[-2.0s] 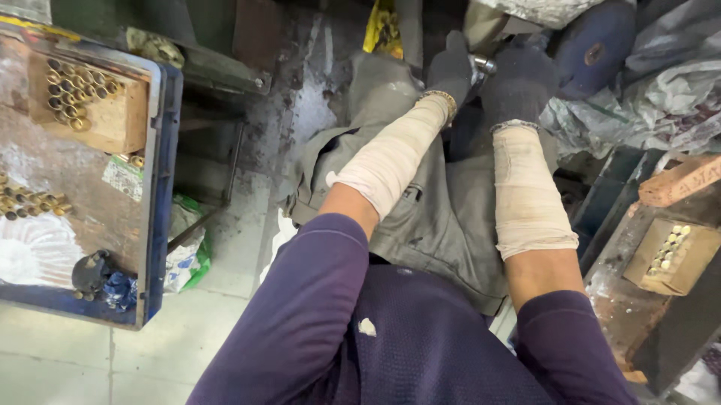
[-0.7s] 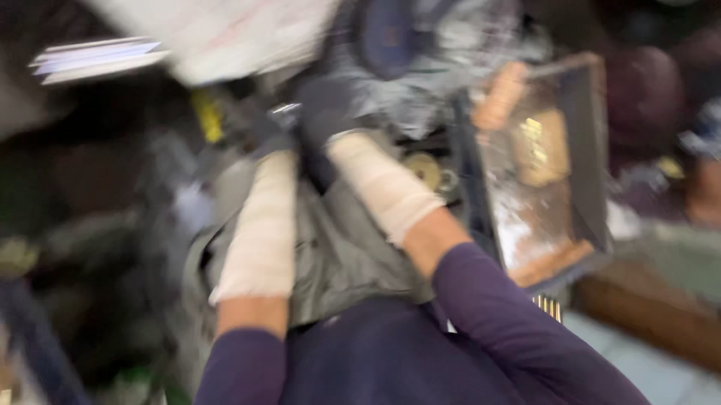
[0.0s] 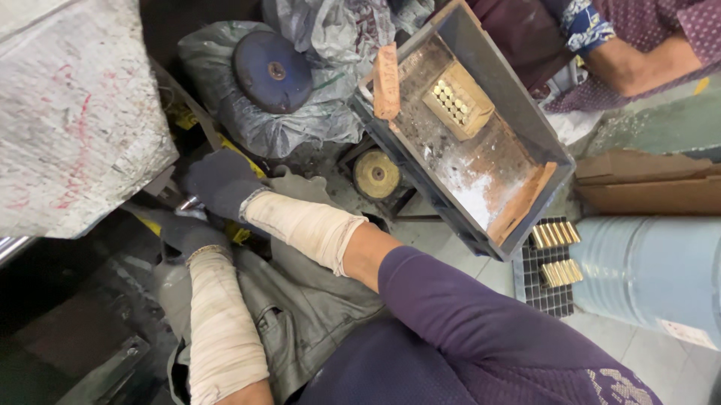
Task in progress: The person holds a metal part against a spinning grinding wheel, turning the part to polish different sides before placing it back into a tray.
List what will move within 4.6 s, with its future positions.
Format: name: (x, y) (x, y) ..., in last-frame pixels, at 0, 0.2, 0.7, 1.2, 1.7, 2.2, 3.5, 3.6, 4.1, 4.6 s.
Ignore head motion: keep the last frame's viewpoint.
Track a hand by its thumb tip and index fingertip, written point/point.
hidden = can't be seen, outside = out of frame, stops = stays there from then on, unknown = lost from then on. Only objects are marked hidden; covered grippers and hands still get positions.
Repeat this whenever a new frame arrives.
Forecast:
wooden-handled holder with metal tip: (193, 202) (192, 201) (180, 208) (151, 295) outside outside hidden hidden hidden outside
small brass cap: (182, 207) (182, 207) (171, 213) (156, 277) outside outside hidden hidden hidden hidden
left hand: (151, 207)/(173, 187) (143, 210)/(176, 186) (132, 217)/(149, 189) (165, 314)/(152, 299) outside outside outside outside outside outside
right hand: (201, 190)/(203, 191) (202, 188)/(202, 188) (194, 197)/(194, 196) (151, 322)/(130, 299) outside (190, 400)/(162, 378) (187, 384)/(173, 370) (191, 390)/(175, 378) (175, 395)/(166, 380) outside

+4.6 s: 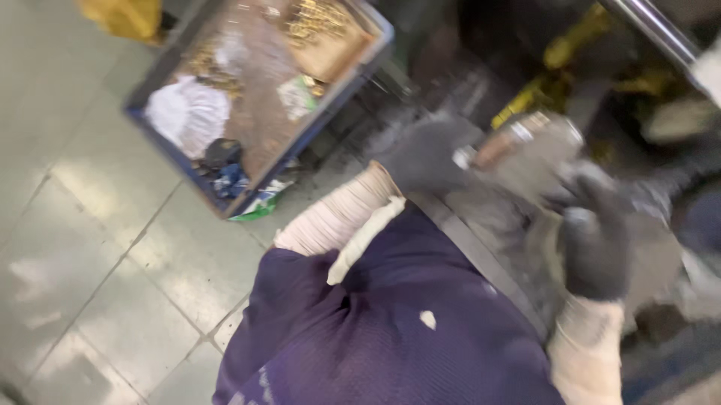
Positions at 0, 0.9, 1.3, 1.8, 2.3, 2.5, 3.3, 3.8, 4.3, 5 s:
wooden-handled holder with metal tip: (504, 142) outside (597, 398) (557, 279) (528, 256) (527, 252) (592, 249) (591, 259) (546, 242) (523, 237)
small brass cap: hidden hidden hidden hidden hidden hidden (562, 217) (514, 217) (526, 222) (485, 210)
left hand: (476, 178)/(470, 141) (432, 207)/(447, 189) (369, 239)/(378, 205) (286, 96)/(280, 94) (291, 89)/(283, 88) (283, 88)/(278, 92) (548, 220)/(546, 208) (513, 225)/(518, 212) (515, 225)/(533, 221) (469, 219)/(486, 223)
right hand: (567, 209)/(568, 186) (596, 401)/(604, 397) (579, 388)/(586, 371) (541, 270)/(547, 259) (506, 248)/(514, 236) (508, 244)/(516, 235) (567, 231)/(585, 220) (573, 253)/(587, 232) (540, 254)/(552, 228) (523, 253)/(525, 230)

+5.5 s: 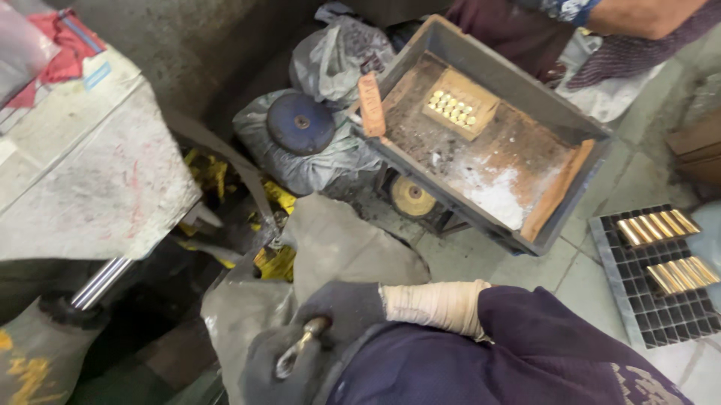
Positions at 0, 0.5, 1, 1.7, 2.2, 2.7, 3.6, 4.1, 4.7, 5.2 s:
wooden-handled holder with metal tip: (314, 327) (322, 310) (303, 309) (244, 327) (259, 320) (254, 323) (256, 305) (286, 255) (270, 210) (277, 212)
small brass cap: (304, 340) (306, 320) (299, 312) (238, 326) (252, 319) (246, 322) (248, 303) (279, 252) (258, 218) (269, 219)
orange polishing compound bar: (371, 105) (371, 105) (371, 105) (380, 99) (241, 257) (236, 263) (374, 153) stops
left hand: (315, 337)/(302, 329) (312, 318)/(301, 314) (318, 317)/(287, 295) (268, 316)/(248, 311) (279, 316)/(262, 316) (274, 318)/(255, 320) (281, 301)/(260, 292) (232, 292)/(206, 288) (217, 225)/(239, 223) (246, 212)/(270, 218)
right hand: (321, 340)/(297, 329) (326, 320)/(306, 309) (301, 334)/(265, 277) (371, 102)/(386, 75) (245, 229)/(248, 234) (237, 235)/(235, 239) (320, 183)/(311, 153) (286, 282)/(263, 264) (268, 221)/(260, 209) (278, 213)/(270, 211)

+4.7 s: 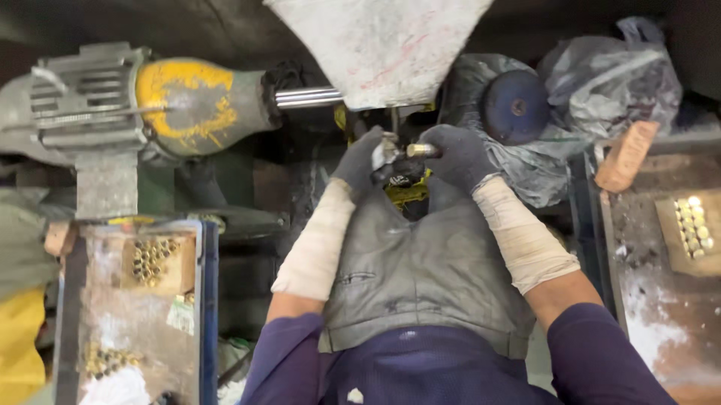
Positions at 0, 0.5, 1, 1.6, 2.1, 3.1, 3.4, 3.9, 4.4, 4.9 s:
wooden-handled holder with metal tip: (430, 151) (422, 157) (427, 150) (430, 150) (429, 148) (427, 146) (424, 147) (419, 145) (419, 150) (403, 143)
small brass cap: (416, 150) (410, 157) (418, 150) (420, 150) (420, 149) (419, 146) (415, 148) (410, 145) (410, 151) (394, 143)
left hand: (375, 132)/(391, 143) (394, 138)/(407, 158) (401, 138)/(416, 154) (414, 150)/(410, 149) (403, 141)/(415, 152) (411, 141)/(421, 149) (388, 127)/(411, 142) (386, 135)/(406, 151) (388, 138)/(409, 152) (376, 132)/(391, 135)
right hand: (421, 159)/(423, 144) (426, 158)/(420, 152) (428, 148)/(428, 148) (431, 147)/(435, 145) (432, 146)/(433, 142) (417, 156)/(416, 148) (419, 154)/(418, 147) (424, 142)/(424, 143) (428, 141)/(428, 143) (423, 136)/(423, 134)

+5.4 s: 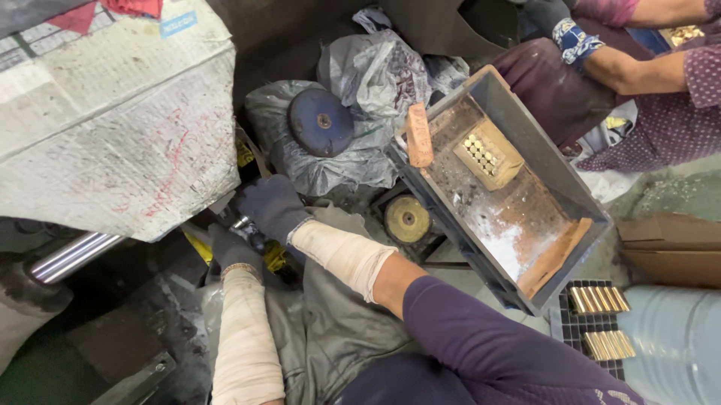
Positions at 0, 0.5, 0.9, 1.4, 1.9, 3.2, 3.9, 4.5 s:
wooden-handled holder with metal tip: (243, 222) (246, 222) (246, 218) (241, 219) (269, 211) (269, 199) (269, 195) (267, 193)
small brass cap: (235, 226) (238, 226) (238, 223) (233, 224) (261, 216) (263, 204) (263, 200) (261, 198)
left hand: (216, 224)/(234, 219) (218, 223)/(236, 222) (237, 220)/(241, 219) (226, 215)/(241, 214) (234, 213)/(266, 213) (232, 208)/(270, 201) (234, 201)/(270, 195) (233, 200)/(267, 194)
right hand: (255, 210)/(252, 210) (255, 208)/(252, 208) (256, 206)/(255, 207) (253, 207)/(254, 207) (268, 206)/(270, 201) stops

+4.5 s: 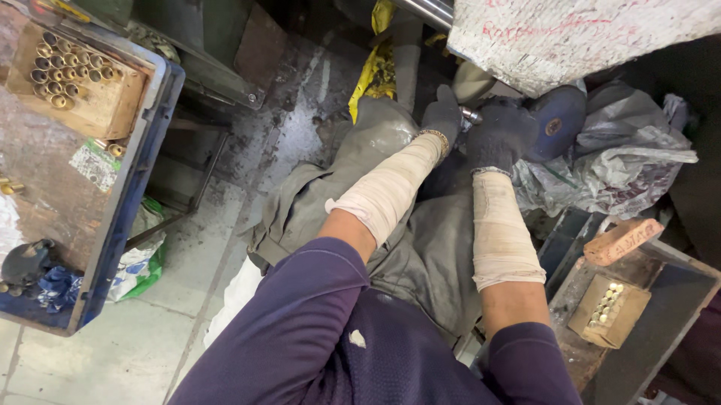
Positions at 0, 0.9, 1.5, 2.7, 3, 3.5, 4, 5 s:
wooden-handled holder with metal tip: (474, 116) (473, 117) (474, 115) (473, 113) (473, 115) (462, 178) (452, 272) (480, 129)
small brass cap: (465, 113) (464, 113) (465, 112) (464, 109) (464, 110) (472, 159) (479, 236) (471, 123)
left hand: (444, 84)/(454, 112) (442, 85)/(454, 114) (443, 83)/(452, 111) (444, 81)/(452, 109) (447, 83)/(458, 109) (502, 127)/(476, 146) (517, 216)/(503, 220) (452, 91)/(462, 123)
right hand: (478, 121)/(483, 123) (478, 125)/(484, 122) (480, 120)/(484, 119) (478, 116)/(484, 118) (476, 126)/(483, 121) (438, 183)/(434, 185) (445, 258)/(428, 248) (493, 135)/(494, 135)

